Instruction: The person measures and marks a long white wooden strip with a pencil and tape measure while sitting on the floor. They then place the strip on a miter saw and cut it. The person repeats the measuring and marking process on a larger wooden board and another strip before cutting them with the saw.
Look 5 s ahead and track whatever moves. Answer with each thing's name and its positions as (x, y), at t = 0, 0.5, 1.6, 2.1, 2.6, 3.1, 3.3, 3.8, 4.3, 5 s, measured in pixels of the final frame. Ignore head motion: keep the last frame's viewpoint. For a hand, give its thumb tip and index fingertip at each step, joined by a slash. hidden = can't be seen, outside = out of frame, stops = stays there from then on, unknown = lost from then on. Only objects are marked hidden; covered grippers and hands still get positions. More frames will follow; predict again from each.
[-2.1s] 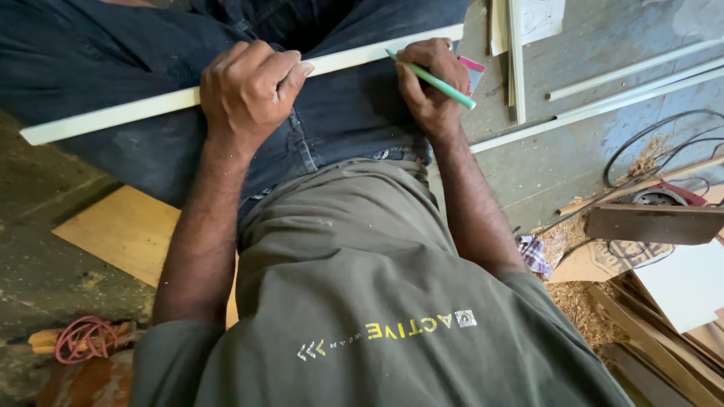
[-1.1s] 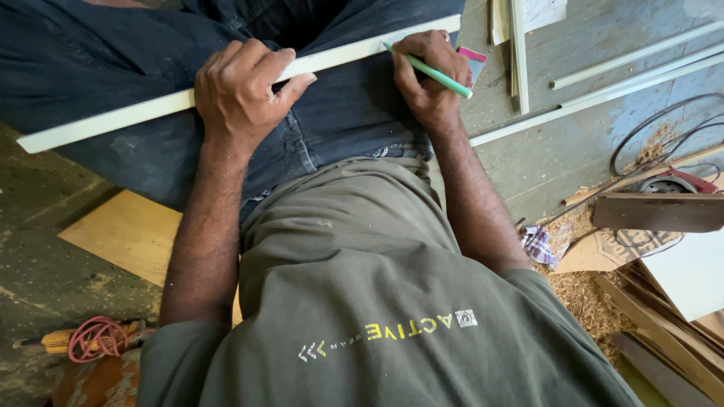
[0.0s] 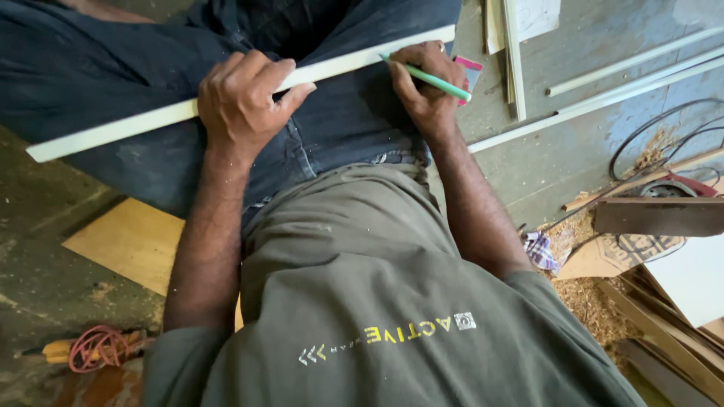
green pencil: (428, 78) (427, 73) (401, 49) (316, 100) (302, 103) (305, 103) (307, 103) (308, 106) (307, 104) (327, 86)
medium white wooden strip: (243, 95) (240, 92) (331, 55) (322, 47) (323, 46) (323, 47) (322, 46) (324, 53) (324, 53) (334, 59)
left hand: (304, 84)/(287, 64) (304, 84)/(283, 64) (231, 114)/(210, 91) (232, 107)/(209, 88) (234, 104)/(211, 85) (235, 104)/(211, 84) (235, 105)/(211, 85) (233, 104)/(212, 86) (235, 104)/(212, 85) (228, 112)/(212, 101)
right hand: (396, 61)/(399, 58) (394, 57)/(397, 55) (381, 44)/(376, 26) (282, 94)/(278, 86) (271, 98)/(263, 89) (271, 95)/(265, 88) (272, 94)/(267, 88) (277, 97)/(274, 89) (275, 98)/(272, 90) (300, 61)/(294, 50)

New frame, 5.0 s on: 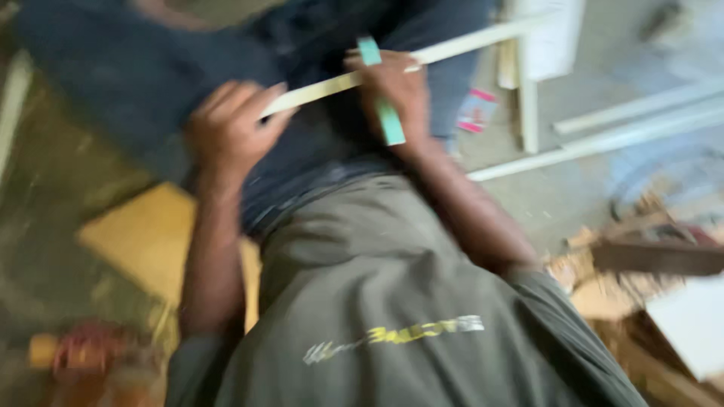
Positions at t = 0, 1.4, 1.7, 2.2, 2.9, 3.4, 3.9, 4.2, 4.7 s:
green pencil: (381, 92) (475, 181) (472, 182) (471, 216) (511, 205) (543, 170) (524, 174) (497, 181) (525, 161)
medium white wooden strip: (390, 68) (501, 168) (502, 173) (514, 199) (531, 205) (547, 199) stops
long white wooden strip: hidden (540, 184) (541, 189) (566, 217) (610, 217) (658, 199) stops
long white wooden strip: (627, 118) (627, 118) (627, 118) (627, 118) (627, 118) (668, 192) (661, 191) (646, 192) (685, 167)
left hand: (285, 107)/(275, 95) (315, 56)/(311, 46) (308, 52)/(305, 43) (313, 46)/(309, 35) (314, 42)/(310, 33) (315, 42)/(309, 36) (319, 40)/(317, 35) stops
right hand: (360, 67)/(356, 56) (476, 163)/(482, 179) (470, 167)/(481, 182) (477, 203)/(481, 214) (518, 192)/(521, 206) (549, 160)/(560, 172) (524, 172)/(535, 179) (500, 178)/(512, 185) (533, 153)/(539, 156)

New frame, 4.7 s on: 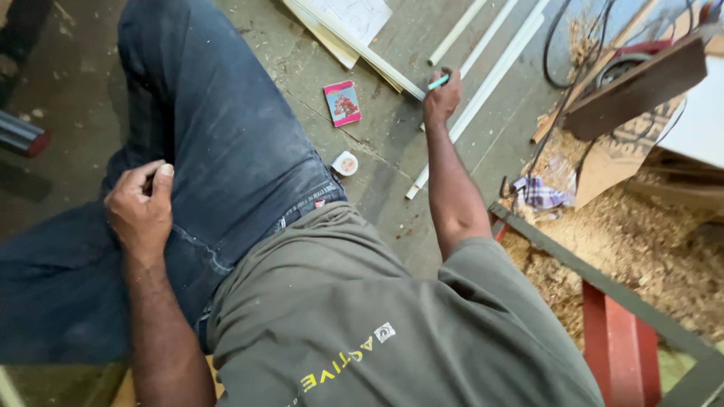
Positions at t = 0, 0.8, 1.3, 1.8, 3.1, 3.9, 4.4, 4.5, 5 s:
green pencil: (438, 83) (439, 70) (439, 66) (434, 64) (357, 47) (359, 51) (353, 46) (344, 49) (311, 19)
long white wooden strip: (458, 31) (471, 11) (472, 17) (466, 18) outside stops
short white wooden strip: (360, 47) (360, 47) (360, 47) (360, 47) outside (329, 0) (340, 34) (324, 35) hidden
left hand: (165, 170)/(161, 166) (174, 176)/(167, 173) (174, 177)/(166, 174) (173, 177)/(166, 174) (183, 179)/(174, 175) (182, 183)/(172, 179) (210, 169)/(207, 172) (204, 168)/(200, 171) (188, 150)/(186, 155)
right hand: (437, 71)/(446, 68) (430, 65)/(441, 56) (429, 56)/(444, 52) (426, 57)/(441, 48) (353, 42)/(358, 24) (347, 45)/(359, 27) (337, 43)/(341, 13) (324, 49)/(323, 19) (289, 24)/outside

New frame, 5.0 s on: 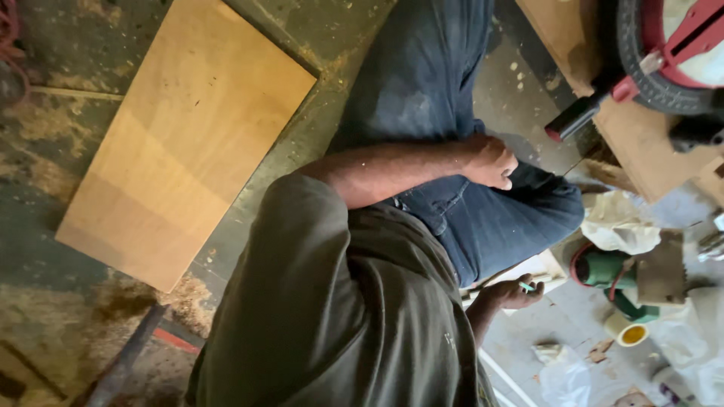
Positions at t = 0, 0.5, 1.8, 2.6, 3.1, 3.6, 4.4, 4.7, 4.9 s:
green pencil: (527, 287) (542, 274) (557, 253) (557, 258) (646, 244) (656, 236) (673, 224) (582, 186) (562, 177)
long white wooden strip: hidden hidden hidden hidden hidden hidden (675, 193) (608, 196) (591, 182)
left hand: (508, 185)/(499, 174) (522, 183)/(513, 176) (520, 169)/(522, 154) (517, 165)/(521, 152) (520, 161)/(524, 147) (527, 157)/(527, 142) (554, 180)/(564, 171) (577, 193)/(599, 181) (555, 138)/(578, 122)
right hand: (532, 275)/(545, 280) (546, 259)/(554, 258) (560, 242)/(575, 245) (562, 249)/(577, 252) (677, 231)/(682, 228) unknown

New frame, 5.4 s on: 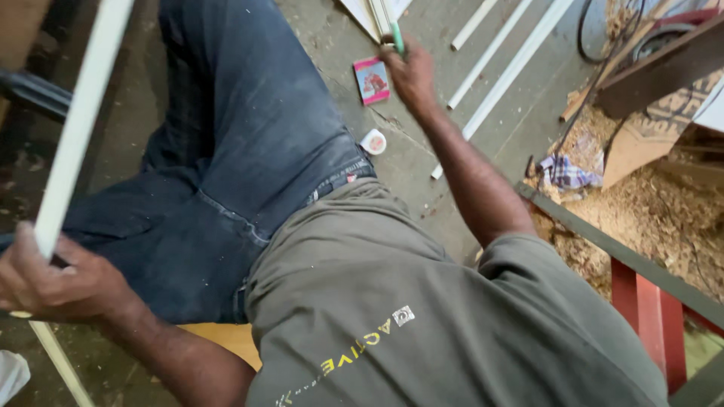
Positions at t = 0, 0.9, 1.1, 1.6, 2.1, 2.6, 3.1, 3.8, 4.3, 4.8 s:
green pencil: (397, 40) (339, 129) (325, 145) (309, 148) (390, 97) (407, 72) (408, 76) (374, 126) (356, 145) (296, 80)
short white wooden strip: (387, 17) (387, 17) (387, 17) (387, 17) (387, 17) (387, 17) outside hidden (1, 212) (46, 161)
small round tape measure: (373, 142) (329, 133) (314, 142) (360, 135) (390, 130) (404, 99) (394, 117) (371, 157) (362, 170) (298, 132)
left hand: (57, 240)/(32, 229) (323, 150)/(312, 121) (314, 154)/(304, 134) (314, 152)/(300, 146) (219, 122)/(212, 114) (239, 113)/(234, 110) (242, 112)/(237, 110) (196, 70)/(210, 28) (228, 49)/(249, 29) (80, 122)/(135, 78)
right hand: (382, 58)/(381, 47) (329, 150)/(321, 107) (319, 165)/(306, 121) (307, 159)/(284, 119) (377, 109)/(376, 111) (402, 75)/(403, 72) (411, 78)/(410, 70) (354, 139)/(337, 137) (344, 158)/(322, 160) (261, 94)/(261, 107)

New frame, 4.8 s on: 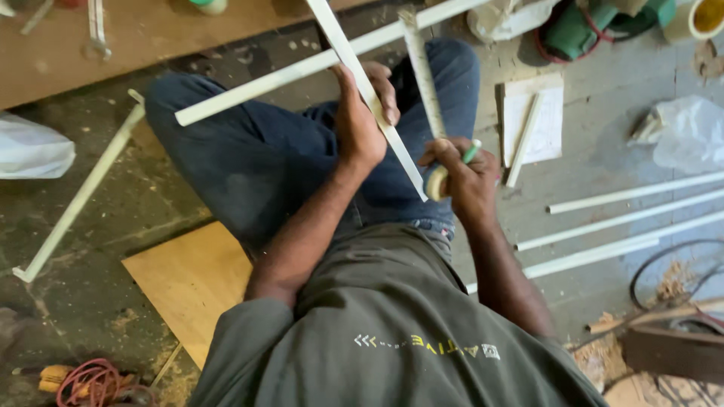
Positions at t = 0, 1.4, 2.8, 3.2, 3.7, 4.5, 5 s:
green pencil: (469, 154) (471, 183) (456, 182) (456, 173) (426, 188) (432, 145) (432, 127)
short white wooden strip: (362, 81) (310, 87) (390, 107) (392, 106) (233, 198) (224, 220) (223, 205)
small round tape measure: (437, 182) (465, 219) (442, 212) (440, 200) (427, 217) (443, 168) (444, 154)
left hand: (333, 67)/(384, 73) (254, 76)/(299, 76) (334, 98)/(382, 115) (338, 108)/(384, 118) (331, 133)/(357, 130) (272, 171)/(280, 164) (254, 175)/(255, 169)
right hand: (441, 143)/(430, 149) (449, 186)/(451, 198) (436, 177)/(433, 189) (434, 169)/(433, 175) (406, 191)/(413, 188) (418, 155)/(424, 149) (417, 139)/(428, 137)

